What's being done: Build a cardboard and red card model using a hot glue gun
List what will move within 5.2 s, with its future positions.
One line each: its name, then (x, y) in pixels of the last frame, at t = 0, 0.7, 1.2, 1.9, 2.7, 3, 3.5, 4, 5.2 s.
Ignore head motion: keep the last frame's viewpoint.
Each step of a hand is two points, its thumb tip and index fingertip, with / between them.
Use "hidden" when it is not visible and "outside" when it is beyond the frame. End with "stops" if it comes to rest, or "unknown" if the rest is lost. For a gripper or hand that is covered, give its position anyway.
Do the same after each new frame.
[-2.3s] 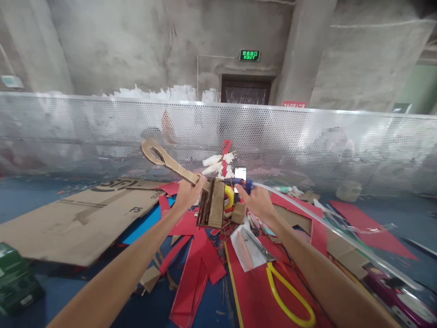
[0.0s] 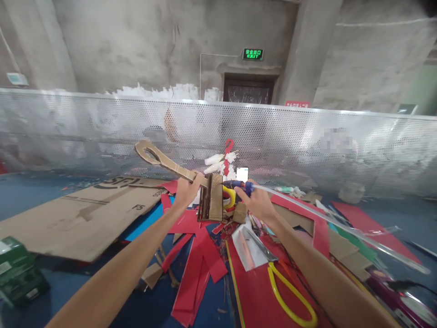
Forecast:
cardboard model with looped handle: (209, 194) (208, 190) (208, 191) (206, 187) (206, 187) (204, 185) (204, 185) (203, 184) (215, 198)
blue hot glue gun: (243, 187) (237, 193) (240, 190) (237, 194) (238, 191) (236, 197) (237, 194) (235, 199) (250, 183)
left hand: (201, 175)/(200, 183) (197, 173)/(199, 178) (197, 174)/(198, 180) (192, 171)/(195, 176) (191, 171)/(195, 175) (188, 170)/(193, 173) (188, 170)/(193, 173) (188, 169)/(192, 172) (207, 177)/(210, 182)
right hand: (236, 188)/(241, 192) (231, 196)/(235, 198) (233, 191)/(238, 196) (231, 197)/(236, 200) (231, 194)/(235, 198) (229, 199)/(235, 202) (230, 197)/(236, 201) (228, 202)/(236, 206) (242, 183)/(250, 191)

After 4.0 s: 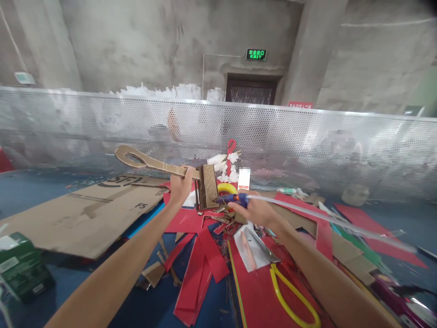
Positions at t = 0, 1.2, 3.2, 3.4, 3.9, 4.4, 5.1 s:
cardboard model with looped handle: (206, 184) (218, 197) (206, 185) (205, 185) (204, 185) (203, 183) (211, 193)
blue hot glue gun: (238, 200) (253, 183) hidden (249, 211) (250, 215) stops
red card strip: (213, 254) (213, 254) (213, 254) (213, 254) (213, 254) (212, 246) (239, 190)
left hand: (191, 169)/(195, 172) (210, 177)/(212, 182) (192, 168)/(188, 174) (191, 168)/(190, 175) (188, 168)/(189, 175) (187, 169)/(190, 175) (203, 173)/(204, 180)
right hand: (230, 202)/(238, 207) (245, 183)/(252, 191) unknown

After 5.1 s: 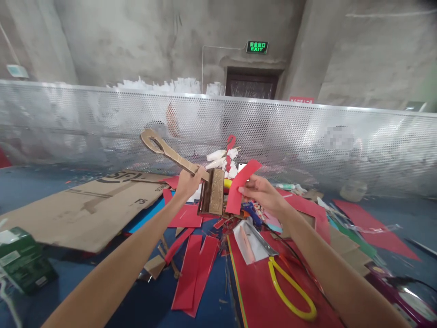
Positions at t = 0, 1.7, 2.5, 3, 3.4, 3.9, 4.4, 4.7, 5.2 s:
red card strip: (238, 185) (231, 192) (232, 194) (231, 194) (230, 193) (231, 191) (228, 186) (232, 200) (224, 199)
left hand: (203, 169)/(203, 176) (210, 171)/(213, 175) (210, 171)/(213, 175) (209, 170)/(212, 174) (209, 169)/(211, 174) (207, 167)/(210, 173) (203, 167)/(202, 178) (213, 171)/(214, 178) (208, 169)/(210, 178)
right hand: (237, 189)/(236, 185) (232, 190)/(228, 180) (231, 191)/(227, 180) (230, 193)/(226, 181) (229, 195)/(226, 181) (225, 210)/(218, 183) (228, 230)/(211, 209) (229, 211)/(221, 188) (221, 226)/(212, 195)

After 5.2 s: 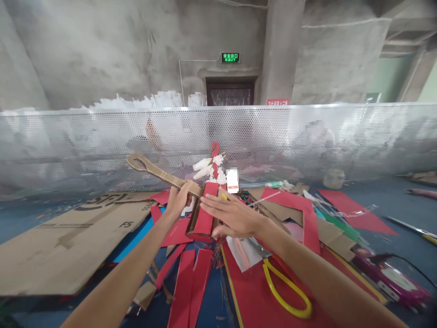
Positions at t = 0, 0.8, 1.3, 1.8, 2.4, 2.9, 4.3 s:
cardboard model with looped handle: (197, 205) (198, 197) (205, 203) (209, 203) (203, 210) (202, 212) (196, 211)
red card strip: (206, 211) (191, 199) (198, 205) (203, 206) (195, 212) (192, 214) (186, 212)
left hand: (193, 181)/(196, 190) (180, 182)/(184, 186) (185, 184)/(191, 183) (188, 206)/(184, 209) (189, 198)/(196, 191) (189, 199)/(193, 192) (182, 198)/(186, 193)
right hand: (211, 237)/(199, 207) (216, 203)/(220, 206) (216, 206)/(219, 207) (221, 207)/(223, 207) (216, 209)/(219, 211) (212, 210)/(216, 212) (246, 209)/(247, 208)

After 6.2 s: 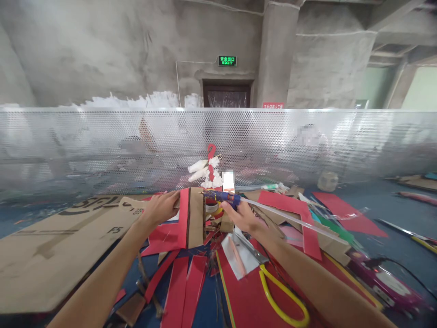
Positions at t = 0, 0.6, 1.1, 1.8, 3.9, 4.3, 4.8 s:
cardboard model with looped handle: (193, 216) (195, 218) (194, 216) (193, 216) (183, 204) stops
blue hot glue gun: (228, 198) (228, 198) (222, 203) (221, 202) (214, 215) (213, 217) (212, 220)
red card strip: (184, 218) (186, 220) (184, 217) (184, 217) (174, 207) stops
left hand: (177, 204)/(183, 193) (179, 204)/(186, 194) (176, 203)/(182, 193) (176, 203)/(183, 193) (166, 199)/(170, 189) stops
right hand: (220, 203)/(215, 205) (219, 201)/(219, 203) (215, 207)/(214, 208) (215, 207)/(215, 206) (207, 223)/(213, 221) (207, 225)/(215, 225) (207, 229)/(218, 228)

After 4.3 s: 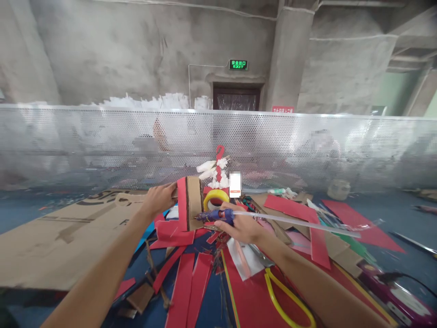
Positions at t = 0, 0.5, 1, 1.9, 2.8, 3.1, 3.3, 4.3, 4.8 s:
cardboard model with looped handle: (191, 201) (190, 201) (188, 199) (189, 199) (198, 212) (197, 216) (197, 217) (192, 203) (201, 214)
blue hot glue gun: (221, 216) (220, 219) (222, 217) (226, 213) (234, 198) (237, 195) (238, 194) (231, 208) (237, 193)
red card strip: (182, 204) (181, 203) (178, 201) (179, 201) (189, 213) (189, 217) (188, 217) (183, 205) (192, 215)
left hand: (175, 195)/(179, 186) (174, 194)/(177, 186) (172, 194)/(175, 185) (172, 194)/(175, 185) (182, 199)/(187, 193) (184, 202)/(189, 195) (184, 201)/(190, 196) (176, 196)/(181, 187) (185, 200)/(189, 195)

